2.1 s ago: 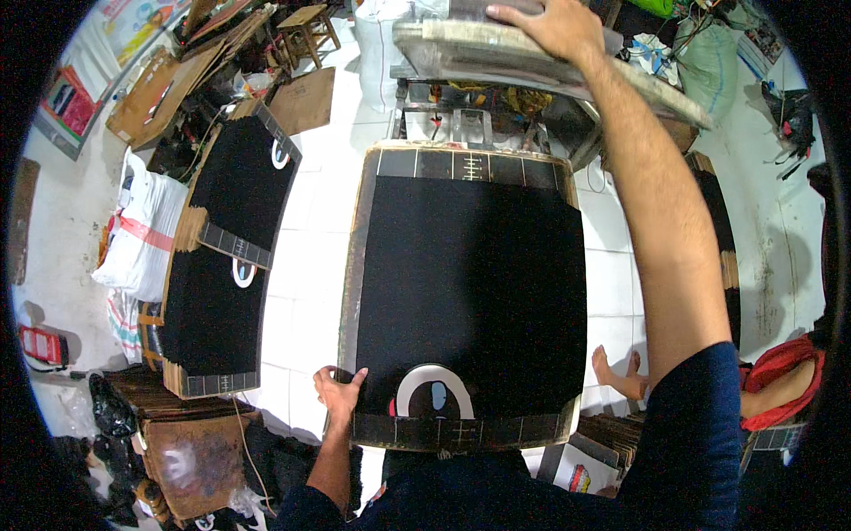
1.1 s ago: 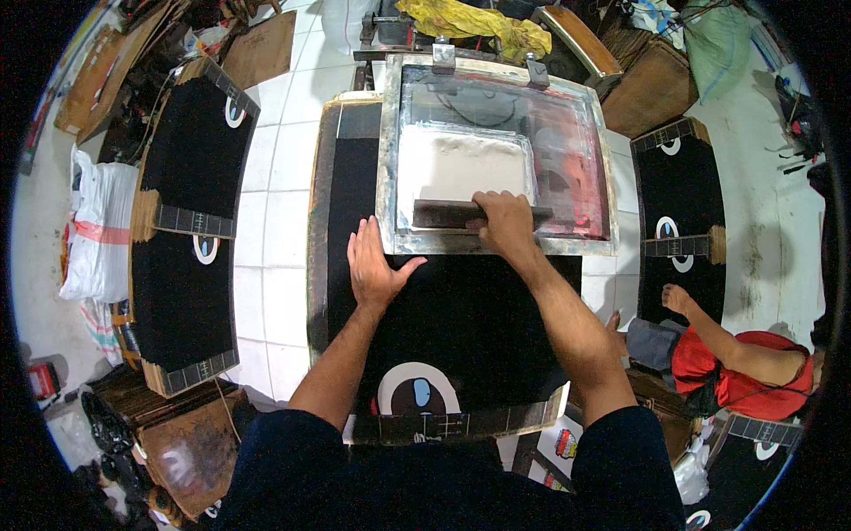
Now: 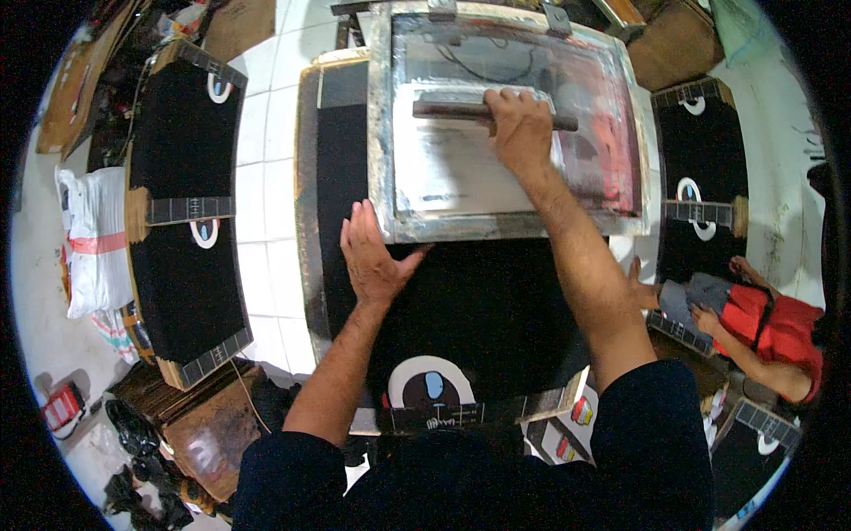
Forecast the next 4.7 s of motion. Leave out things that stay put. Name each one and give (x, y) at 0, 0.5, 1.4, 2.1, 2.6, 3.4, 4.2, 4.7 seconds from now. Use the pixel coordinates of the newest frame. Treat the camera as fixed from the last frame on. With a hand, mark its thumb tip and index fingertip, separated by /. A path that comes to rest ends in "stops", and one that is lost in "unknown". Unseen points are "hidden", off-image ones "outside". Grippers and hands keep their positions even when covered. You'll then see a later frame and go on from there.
hinged screen printing frame: (508, 122) (512, 127) (505, 124) (541, 130) outside outside outside outside
dark wooden squeegee: (493, 115) (496, 182) (480, 70) (512, 191) hidden hidden hidden hidden
board with black printed fabric: hidden hidden hidden hidden hidden (324, 269) (279, 296) (371, 234)
left hand: (424, 245)/(368, 203) (425, 238)/(365, 192) (424, 240)/(370, 204) (418, 220)/(341, 176) (300, 320)/(302, 323) (298, 380)/(297, 377) (309, 475)/(298, 468) (482, 370)/(460, 343)
right hand: (493, 120)/(491, 106) (499, 194)/(493, 174) (486, 85)/(486, 59) (494, 201)/(538, 169) unknown

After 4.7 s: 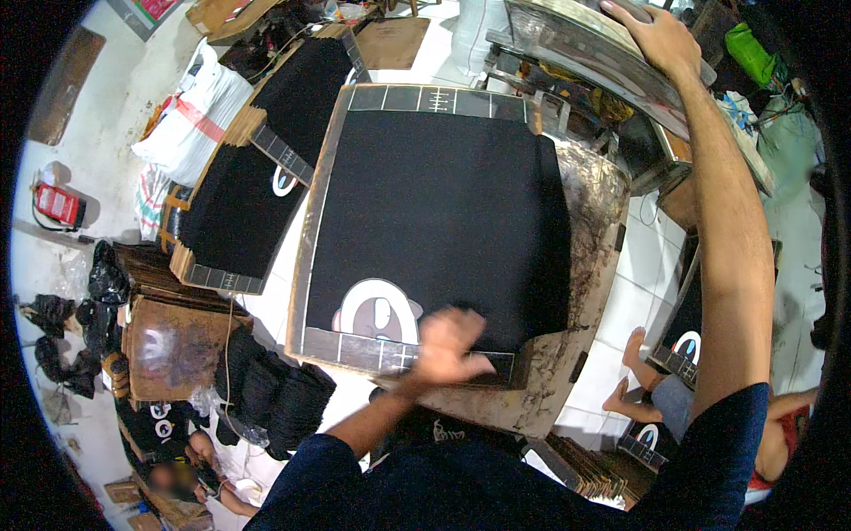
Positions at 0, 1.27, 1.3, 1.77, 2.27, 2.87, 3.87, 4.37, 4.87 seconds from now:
hinged screen printing frame: (625, 73) (660, 126) (661, 126) (641, 103) (627, 124) (607, 152) (563, 182) (563, 179) (559, 189)
dark wooden squeegee: hidden hidden hidden hidden hidden (605, 156) (554, 174) (553, 185) (544, 206)
board with black printed fabric: (432, 232) (480, 288) (482, 288) (490, 277) (487, 278) (490, 267) stops
left hand: (477, 360)/(469, 326) (325, 307)/(326, 326) (327, 308)/(328, 325) (355, 320)/(333, 317) (354, 318)/(329, 307) (439, 140)/(462, 148) (477, 244)/(451, 197) stops
right hand: (614, 12)/(646, 21) (605, 17)/(644, 26) (605, 16)/(644, 24) outside/(655, 12) outside/(659, 3) (556, 140)/(592, 133) (545, 178)/(555, 167) (551, 187)/(552, 175) (549, 210)/(548, 200)

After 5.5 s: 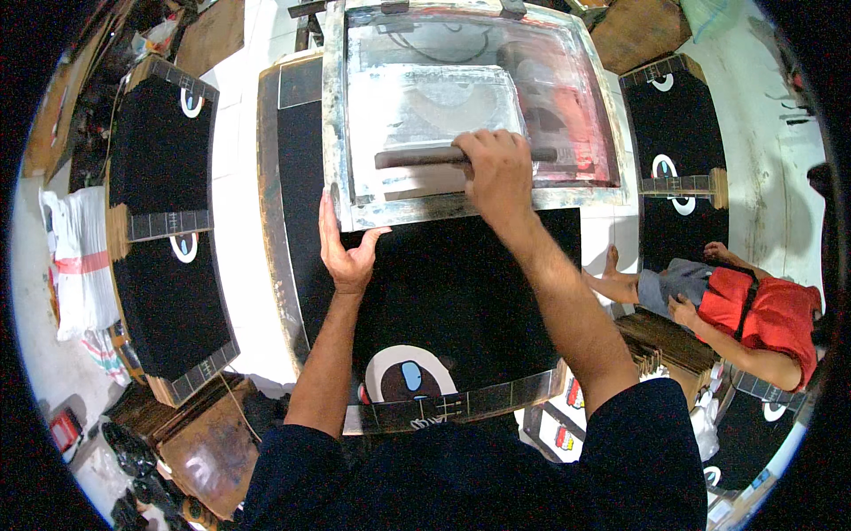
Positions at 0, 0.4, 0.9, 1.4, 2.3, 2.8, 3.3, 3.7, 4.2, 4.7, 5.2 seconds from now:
hinged screen printing frame: (472, 109) (463, 110) (466, 108) (482, 99) outside outside outside outside outside outside outside
dark wooden squeegee: (464, 157) (462, 157) (430, 92) (467, 166) hidden hidden hidden hidden hidden hidden hidden
board with black printed fabric: hidden hidden hidden hidden (322, 263) (316, 247) (211, 241) (310, 311) (360, 221) (415, 199) (416, 240)
left hand: (386, 225)/(325, 195) (386, 227)/(333, 196) (383, 228)/(332, 199) (375, 201)/(294, 166) (317, 375)/(316, 371) (287, 385)/(286, 383) (153, 317)/(145, 324) (520, 428)/(535, 407) (300, 370)/(284, 376) (274, 365)/(292, 371) (291, 369)/(286, 372)
right hand: (466, 159)/(460, 142) (461, 161)/(458, 137) (441, 104)/(445, 83) (448, 170)/(488, 141) unknown

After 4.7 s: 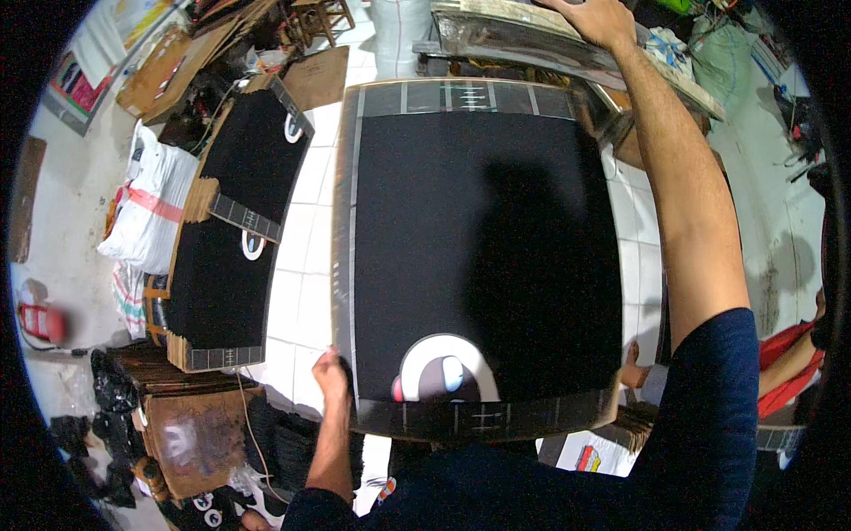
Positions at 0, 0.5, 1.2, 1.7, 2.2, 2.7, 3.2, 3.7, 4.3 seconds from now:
hinged screen printing frame: (558, 50) (569, 54) (558, 43) (562, 56) (557, 23) (546, 15) (547, 23) (547, 30) (555, 43)
board with black printed fabric: (479, 252) (471, 289) (477, 282) (475, 281) (477, 273) (486, 258) stops
left hand: (329, 346)/(342, 358) (344, 355)/(334, 360) (369, 359)/(337, 350) (368, 354)/(335, 342) (382, 299)/(346, 279) (512, 147)/(494, 124) (509, 152)/(493, 129) (513, 151)/(501, 125) (584, 236)/(587, 210)
right hand: outside/(579, 2) (533, 1)/(573, 2) outside outside outside outside outside outside outside

